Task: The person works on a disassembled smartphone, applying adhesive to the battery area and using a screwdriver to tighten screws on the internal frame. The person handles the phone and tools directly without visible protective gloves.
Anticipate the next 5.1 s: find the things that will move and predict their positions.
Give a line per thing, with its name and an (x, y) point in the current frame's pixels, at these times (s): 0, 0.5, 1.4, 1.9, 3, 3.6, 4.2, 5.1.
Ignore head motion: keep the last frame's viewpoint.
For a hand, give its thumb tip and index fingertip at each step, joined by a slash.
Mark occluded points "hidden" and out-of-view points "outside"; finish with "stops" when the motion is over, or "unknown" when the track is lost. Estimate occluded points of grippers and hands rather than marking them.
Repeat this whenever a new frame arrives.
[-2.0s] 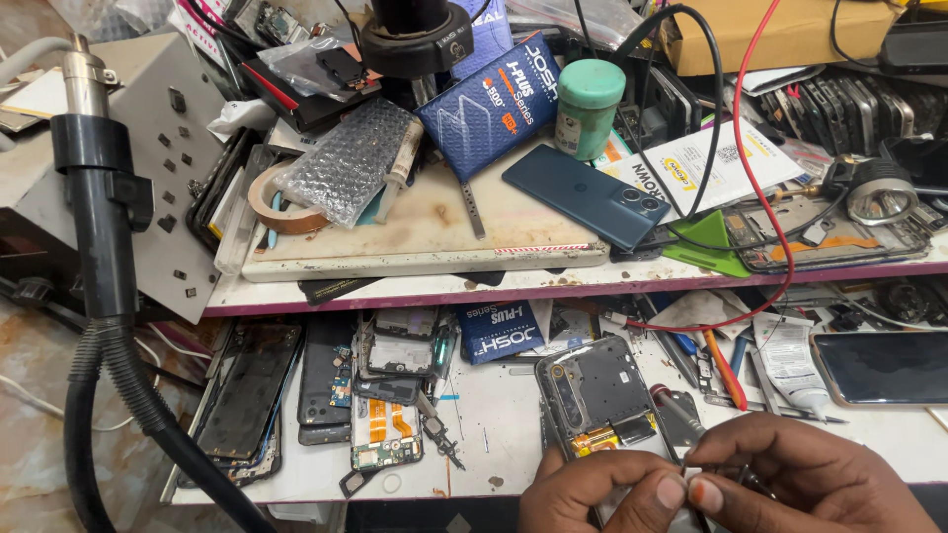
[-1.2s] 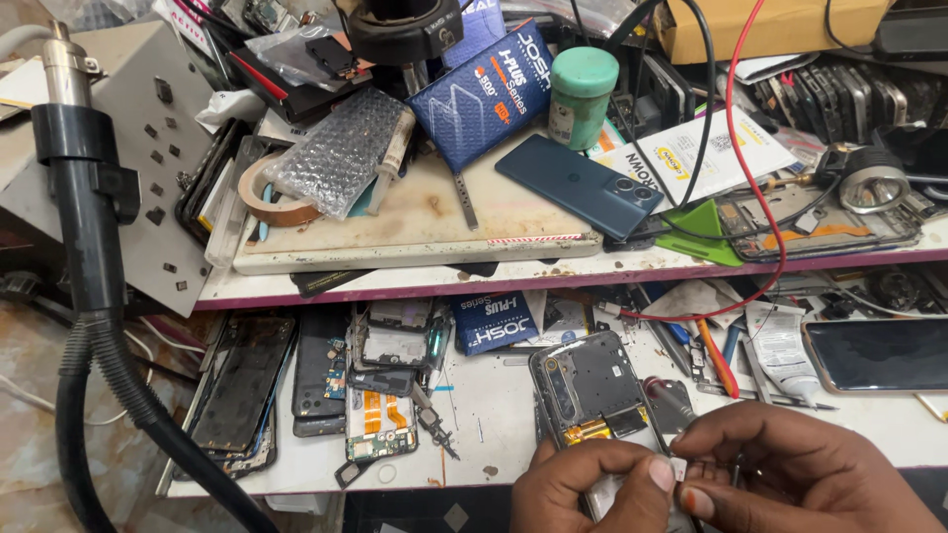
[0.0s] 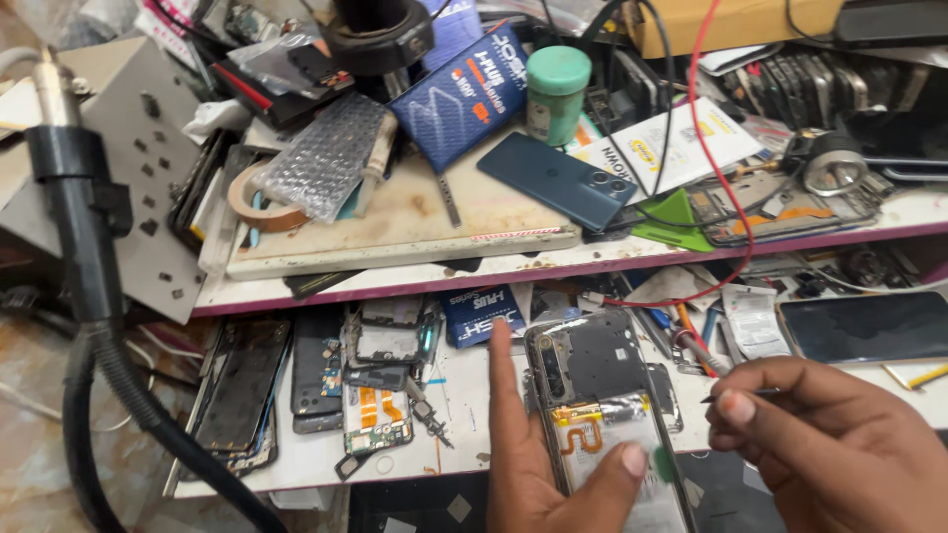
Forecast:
opened smartphone with exposed battery: (610, 432) (635, 464) (612, 461) (640, 483) (546, 450) (543, 447) (581, 456) (620, 469)
silver screwdriver with red cap: (702, 355) hidden hidden hidden (758, 335) (720, 355) (678, 383) (703, 429)
small SIM tray: (733, 395) (700, 399) (690, 396) hidden hidden hidden hidden hidden
left hand: (628, 453)/(516, 336) (659, 478)/(572, 331) (630, 474)/(552, 332) (663, 508)/(598, 353) (524, 426)/(500, 361) (534, 430)/(471, 365) (591, 447)/(512, 351) (651, 452)/(659, 456)
right hand: (742, 403)/(729, 393) (742, 391)/(718, 402) (749, 399)/(692, 404) (711, 420)/(691, 416) (724, 364)/(745, 296) (699, 362)/(690, 353) (679, 402)/(691, 384) (690, 457)/(680, 437)

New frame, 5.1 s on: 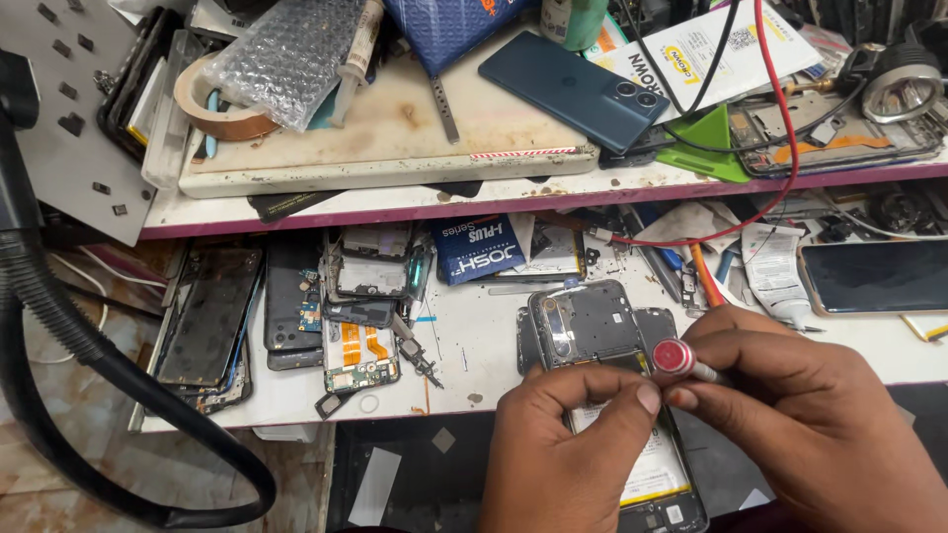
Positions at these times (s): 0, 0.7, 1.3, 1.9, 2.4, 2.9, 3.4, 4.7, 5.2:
opened smartphone with exposed battery: (618, 412) (611, 405) (602, 400) (620, 406) (635, 400) (629, 404) (615, 395) (593, 377) (504, 352)
silver screwdriver with red cap: (708, 373) (707, 383) (682, 399) (781, 375) (830, 337) (823, 328) (818, 334) (695, 314) (670, 405)
left hand: (653, 396)/(661, 400) (654, 394)/(654, 401) (660, 400)/(648, 394) (653, 395)/(654, 395) (636, 386)/(653, 388) (636, 385)/(651, 385) (642, 386)/(648, 382) (591, 363)/(601, 357) (478, 335)/(499, 328)
right hand: (688, 401)/(680, 380) (686, 407)/(680, 381) (693, 418)/(680, 388) (762, 384)/(742, 370) (862, 359)/(873, 287) (823, 345)/(788, 323) (785, 345)/(766, 317) (720, 356)/(714, 322) (646, 436)/(654, 368)

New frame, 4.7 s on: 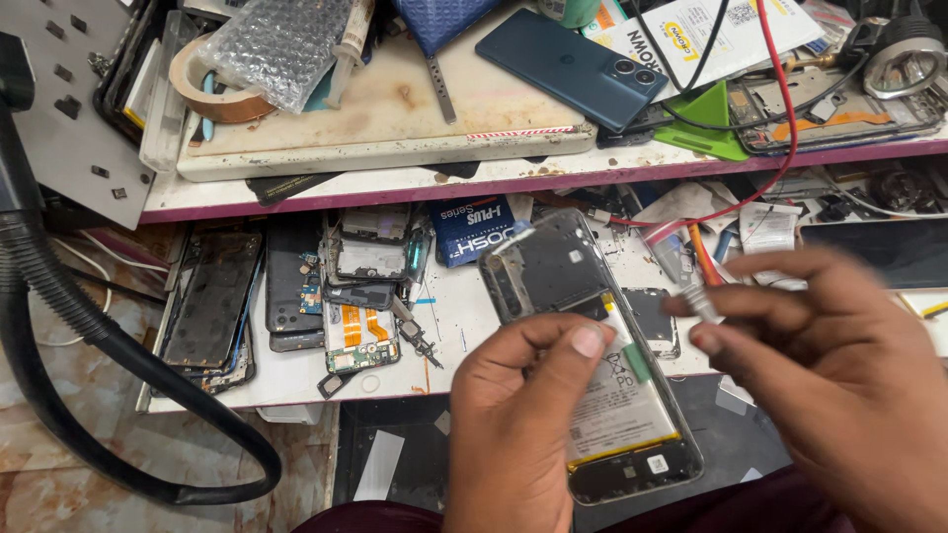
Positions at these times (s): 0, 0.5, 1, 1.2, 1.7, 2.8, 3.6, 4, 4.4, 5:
opened smartphone with exposed battery: (590, 355) (501, 330) (494, 329) (495, 329) (387, 315) (610, 362) (609, 363) (619, 369) (648, 401) (653, 404)
silver screwdriver with red cap: (693, 293) (667, 383) (656, 376) (655, 379) (713, 385) (830, 295) (817, 319) (811, 317) (789, 322) (761, 325)
left hand: (588, 341)/(598, 336) (476, 314)/(496, 307) (459, 305)/(482, 300) (459, 305)/(481, 299) (347, 287)/(369, 276) (624, 352)/(635, 346) (642, 356)/(648, 350) (670, 372)/(656, 336) (663, 381)/(553, 271) (654, 381)/(579, 293)
right hand: (717, 335)/(712, 302) (643, 413)/(651, 347) (669, 398)/(693, 305) (673, 401)/(698, 312) (720, 417)/(745, 306) (782, 317)/(767, 286) (751, 336)/(746, 317) (749, 337)/(738, 314) (724, 340)/(724, 308) (693, 345)/(852, 221)

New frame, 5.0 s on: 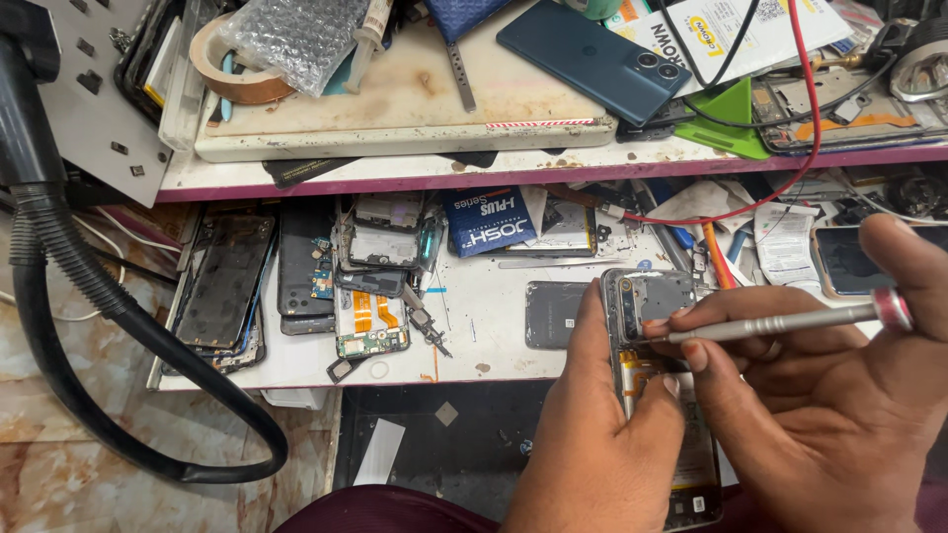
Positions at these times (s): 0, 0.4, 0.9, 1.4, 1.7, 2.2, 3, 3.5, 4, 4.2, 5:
opened smartphone with exposed battery: (662, 400) (657, 400) (656, 403) (655, 405) (655, 406) (652, 407) (632, 411) (577, 360) (534, 341) (535, 342) (540, 346)
silver screwdriver with red cap: (778, 324) (759, 332) (745, 337) (735, 335) (735, 336) (741, 338) (714, 341) (772, 287) (697, 301) stops
left hand: (665, 377)/(591, 288) (663, 384)/(595, 299) (656, 385)/(588, 304) (652, 385)/(585, 307) (654, 385)/(580, 307) (651, 389)/(577, 308) (642, 402)/(566, 321) (575, 349)/(519, 269) (538, 319)/(433, 256) (548, 325)/(432, 237) (568, 327)/(566, 283)
right hand: (707, 342)/(877, 223) (691, 358)/(846, 241) (679, 369)/(816, 256) (677, 365)/(798, 246) (682, 362)/(792, 251) (692, 345)/(771, 275) (687, 352)/(723, 320) (740, 295)/(810, 235) (685, 306)/(711, 265) stops

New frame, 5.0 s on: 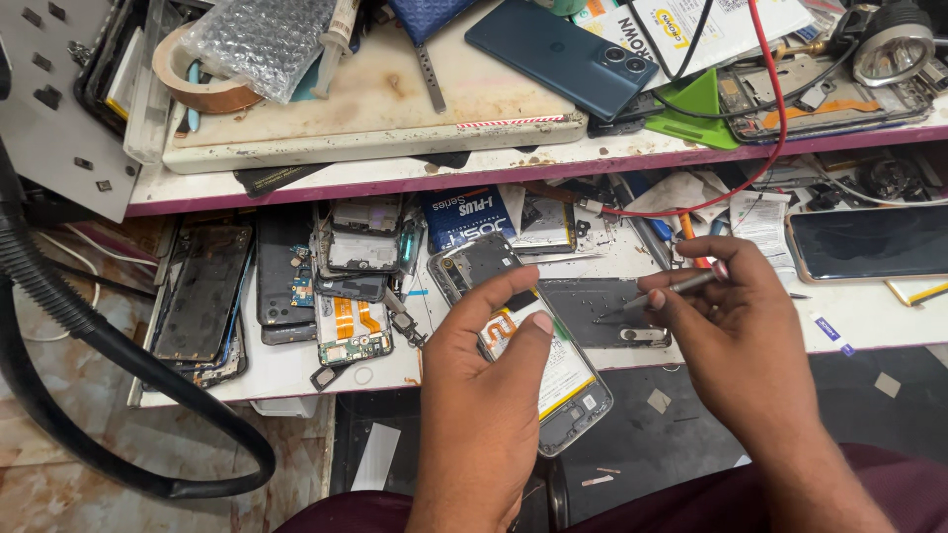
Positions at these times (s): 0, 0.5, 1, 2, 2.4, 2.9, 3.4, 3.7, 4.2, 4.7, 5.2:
opened smartphone with exposed battery: (521, 343) (574, 364) (561, 352) (554, 350) (578, 357) (578, 362) (593, 385) (593, 385) (582, 378) (544, 348) (539, 352)
silver screwdriver with red cap: (674, 289) (743, 283) (742, 291) (735, 292) (734, 287) (707, 293) (708, 302) (715, 301) (686, 301) (670, 294) (674, 290)
left hand: (548, 323)/(545, 279) (627, 348)/(607, 319) (615, 342)/(610, 327) (614, 344)/(604, 319) (590, 356)/(489, 239) (585, 360)/(488, 241) (595, 375)/(522, 262) (594, 379)/(519, 268) (585, 373)/(510, 263) (559, 331)/(439, 232) (571, 330)/(509, 240)
right hand: (663, 296)/(683, 252) (750, 278)/(782, 223) (747, 284)/(781, 223) (730, 296)/(761, 227) (720, 288)/(775, 224) (693, 302)/(733, 233) (685, 302)/(715, 258) (679, 310)/(708, 265) (668, 311)/(694, 251) (650, 306)/(670, 258) (661, 297)/(686, 244)

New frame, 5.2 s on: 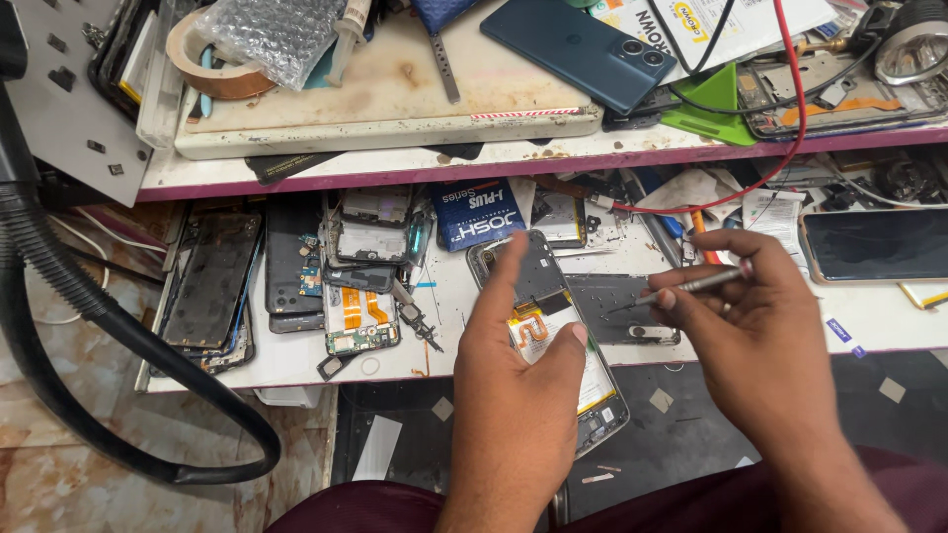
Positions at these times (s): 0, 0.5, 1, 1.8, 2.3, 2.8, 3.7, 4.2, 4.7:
opened smartphone with exposed battery: (548, 346) (552, 346) (560, 351) (564, 348) (602, 368) (608, 375) (608, 391) (607, 397) (570, 367)
silver screwdriver with red cap: (684, 289) (673, 293) (718, 285) (738, 296) (731, 297) (711, 301) (700, 311) (690, 315) (726, 275)
left hand: (580, 325)/(520, 233) (588, 335)/(572, 276) (601, 332)/(590, 289) (615, 343)/(606, 320) (629, 364)/(541, 240) (625, 372)/(533, 236) (626, 381)/(560, 275) (621, 382)/(556, 280) (573, 346)/(509, 276)
right hand: (670, 295)/(697, 243) (659, 301)/(680, 252) (701, 292)/(738, 229) (713, 304)/(760, 230) (708, 305)/(758, 230) (690, 317)/(723, 238) (668, 319)/(695, 264) (656, 324)/(680, 259) (705, 280)/(738, 227)

